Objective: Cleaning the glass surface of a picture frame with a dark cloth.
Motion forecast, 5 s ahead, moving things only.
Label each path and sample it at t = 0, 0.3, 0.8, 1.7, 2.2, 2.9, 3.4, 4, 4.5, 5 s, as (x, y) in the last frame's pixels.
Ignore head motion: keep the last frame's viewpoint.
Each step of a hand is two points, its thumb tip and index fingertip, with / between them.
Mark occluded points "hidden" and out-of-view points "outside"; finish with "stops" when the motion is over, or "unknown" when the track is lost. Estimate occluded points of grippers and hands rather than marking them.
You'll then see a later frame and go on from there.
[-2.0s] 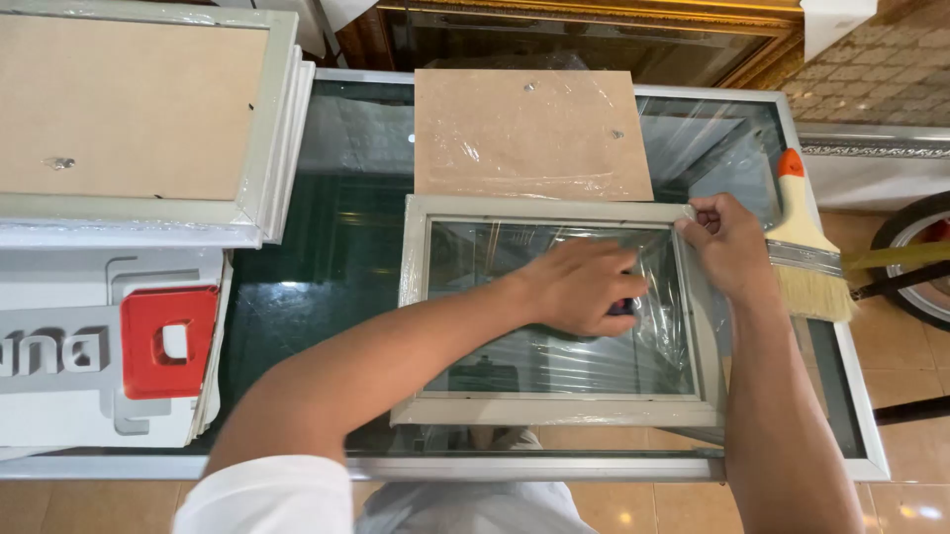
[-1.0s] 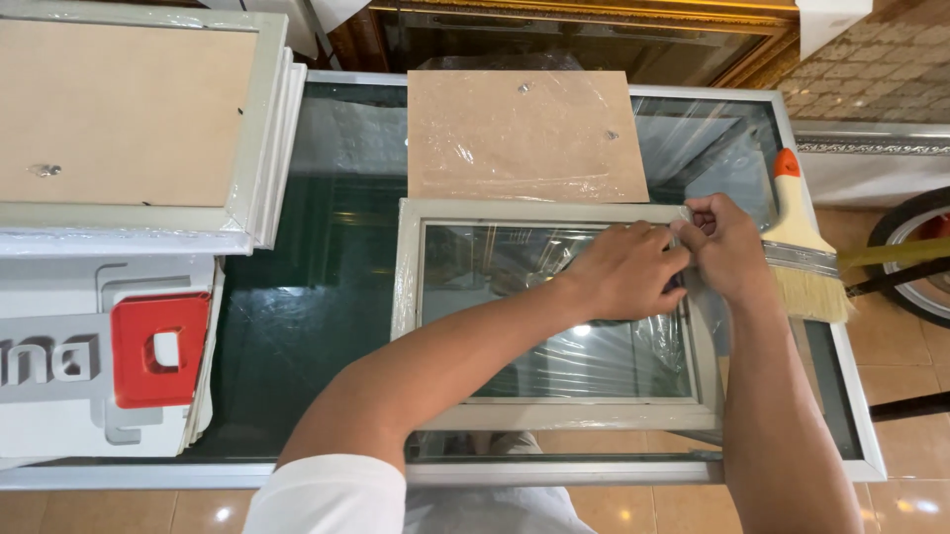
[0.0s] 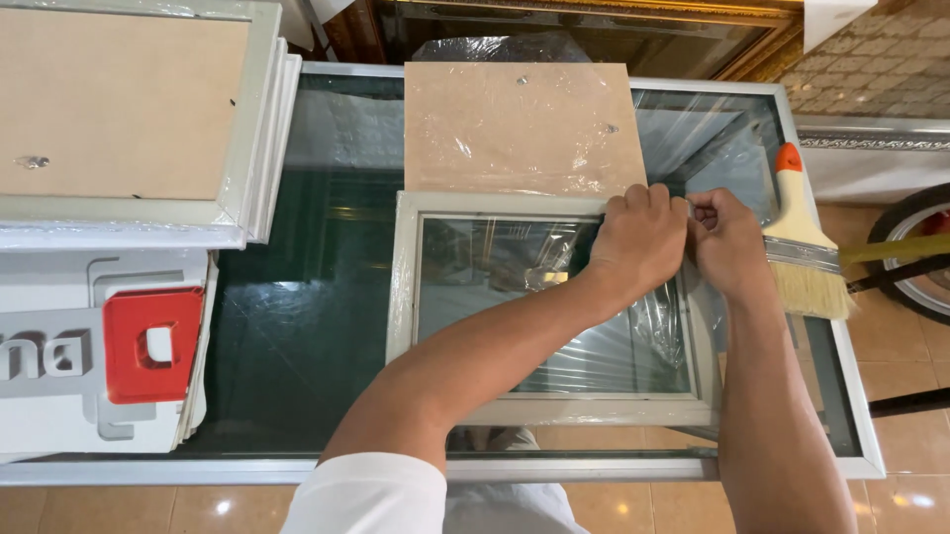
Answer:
dark cloth: hidden hidden hidden (687, 328) (600, 346) (572, 330) (661, 267) (441, 255) (646, 269) (433, 243)
left hand: (671, 213)/(660, 220) (673, 279)/(650, 269) (528, 259)/(503, 248) (703, 359)/(680, 334) (608, 348)/(591, 326) (546, 263)/(549, 243) (439, 203)/(427, 195) (416, 213)/(416, 210) (415, 212)/(410, 197) (418, 209)/(418, 204)
right hand: (681, 221)/(682, 208) (677, 221)/(685, 207) (677, 221)/(686, 202) (678, 223)/(687, 208) (683, 223)/(689, 207) (623, 305)/(571, 239) (664, 254)/(694, 237) (437, 273)/(446, 241) (643, 277)/(668, 251) (441, 256)/(433, 231)

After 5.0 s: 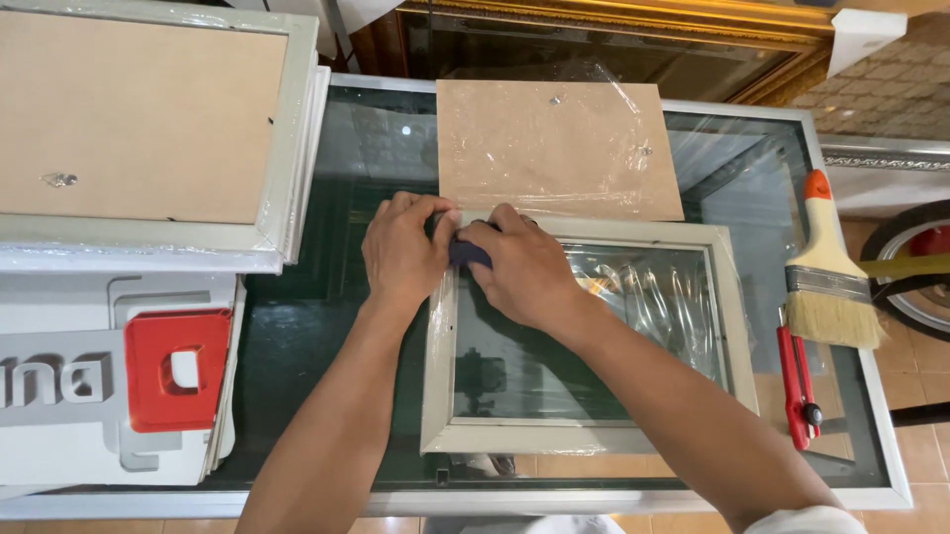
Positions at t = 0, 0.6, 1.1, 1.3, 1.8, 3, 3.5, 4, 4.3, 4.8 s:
dark cloth: (469, 254) (708, 387) (463, 341) (591, 323) (497, 297) (465, 255) (483, 344) (510, 256) (668, 263) (687, 306)
right hand: (478, 268)/(469, 241) (709, 395)/(708, 361) (468, 368)/(460, 340) (599, 341)/(600, 309) (499, 318)/(514, 290) (478, 266)/(471, 240) (489, 364)/(488, 336) (526, 264)/(522, 242) (678, 268)/(673, 243) (698, 321)/(684, 289)

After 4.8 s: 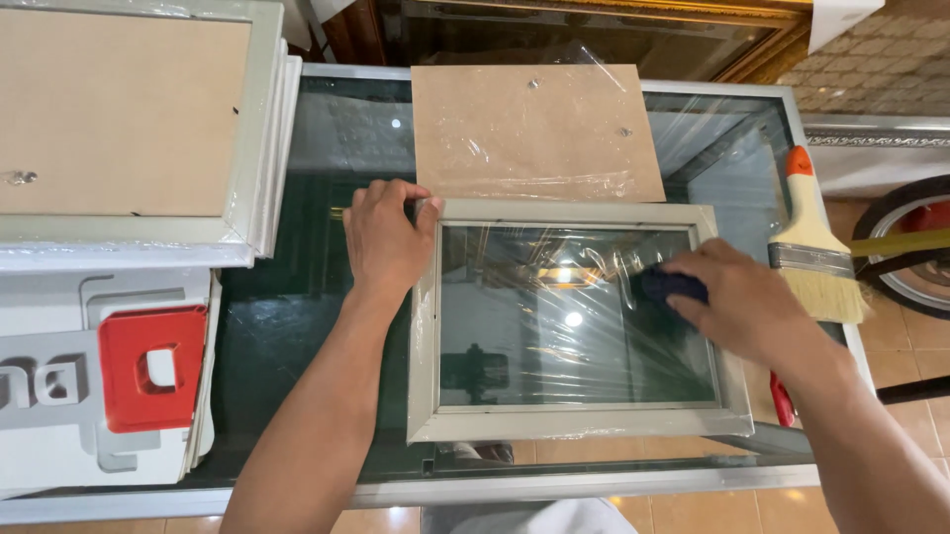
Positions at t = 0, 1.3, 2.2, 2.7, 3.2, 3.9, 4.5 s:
dark cloth: (671, 288) (641, 309) (567, 260) (609, 258) (452, 254) (650, 243) (439, 238)
right hand: (682, 303)/(667, 271) (639, 324)/(660, 305) (573, 270)/(586, 249) (615, 259)/(626, 235) (452, 271)/(457, 240) (648, 239)/(668, 229) (451, 253)/(446, 222)

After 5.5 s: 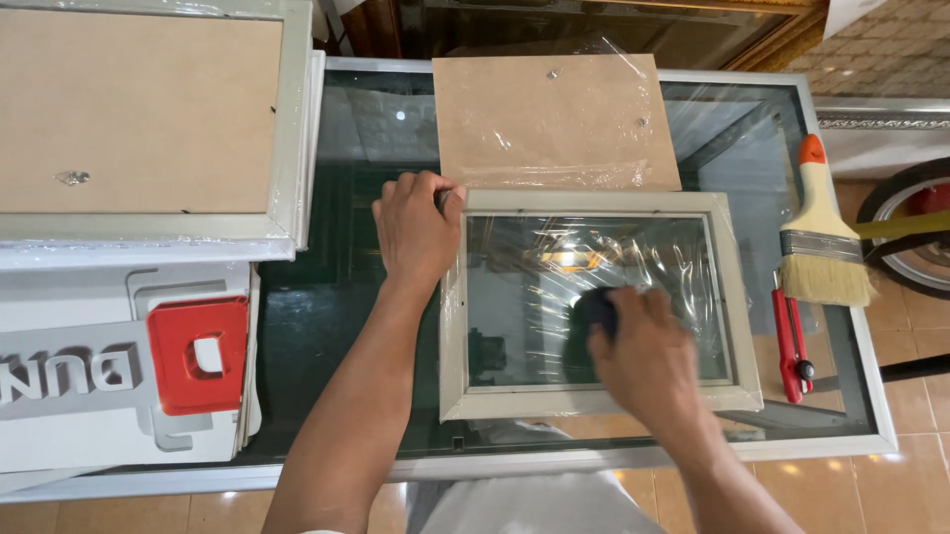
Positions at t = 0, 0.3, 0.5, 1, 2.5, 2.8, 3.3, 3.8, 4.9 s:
dark cloth: (597, 313) (489, 313) (650, 294) (513, 277) (490, 346) (490, 318) (501, 232) (669, 239) (699, 338)
off-white picture frame with glass pane: (595, 303) (593, 303) (596, 303) (597, 302) (592, 301) (593, 301) (593, 302) (596, 302) (580, 316)
right hand: (600, 335)/(614, 304) (498, 341)/(497, 300) (654, 314)/(664, 282) (517, 296)/(524, 266) (505, 372)/(495, 343) (502, 333)/(495, 306) (515, 245)/(512, 222) (670, 242)/(666, 221) (703, 362)/(703, 320)

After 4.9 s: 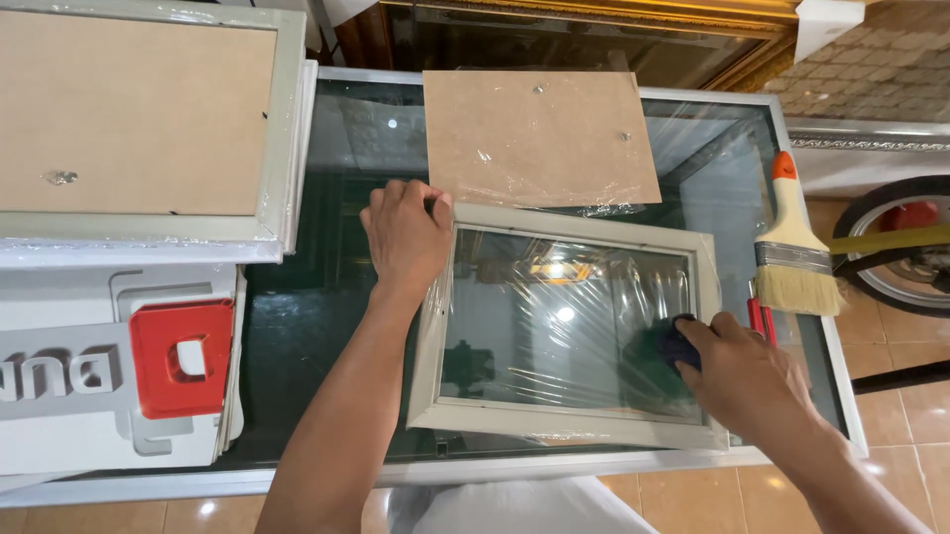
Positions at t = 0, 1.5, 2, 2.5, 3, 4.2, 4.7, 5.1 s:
dark cloth: (681, 344) (692, 337) (459, 326) (683, 307) (465, 272) (499, 243) (651, 249) (485, 245)
off-white picture frame with glass pane: (566, 323) (576, 310) (581, 314) (587, 311) (580, 313) stops
right hand: (686, 368)/(685, 326) (689, 350)/(707, 322) (470, 357)/(467, 315) (683, 319)/(690, 285) (470, 296)/(479, 261) (508, 260)/(511, 242) (661, 250)/(663, 235) (491, 261)/(497, 250)

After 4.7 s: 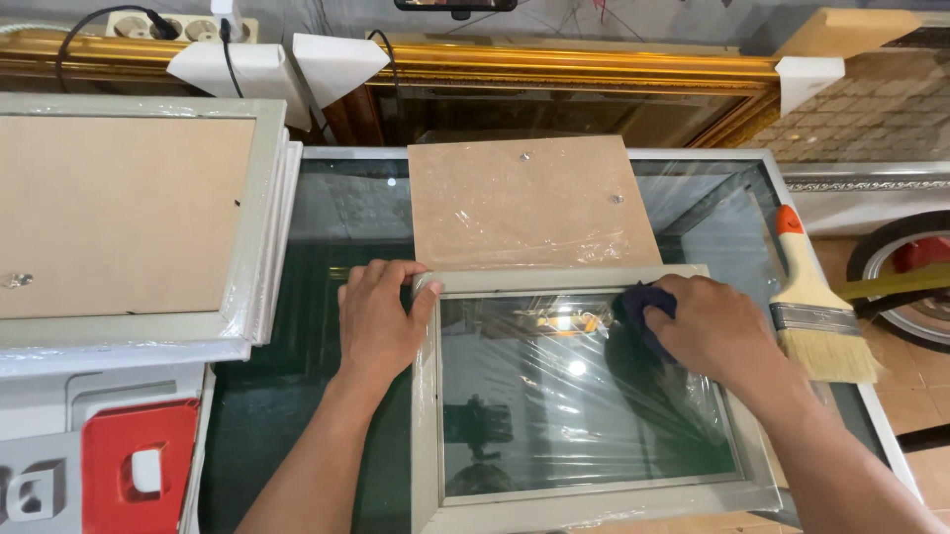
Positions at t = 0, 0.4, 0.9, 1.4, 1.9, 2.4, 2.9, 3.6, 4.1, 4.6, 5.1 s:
dark cloth: (647, 313) (471, 322) (443, 378) (470, 469) (715, 419) (532, 399) (564, 318) (697, 417) (459, 432) (557, 357) (666, 324)
right hand: (657, 315)/(657, 297) (478, 341)/(484, 326) (463, 402)/(457, 375) (495, 506)/(466, 456) (719, 443)/(695, 399) (544, 427)/(540, 384) (578, 331)/(572, 305) (701, 442)/(697, 394) (466, 457)/(462, 412) (556, 378)/(576, 350) (658, 326)/(682, 304)

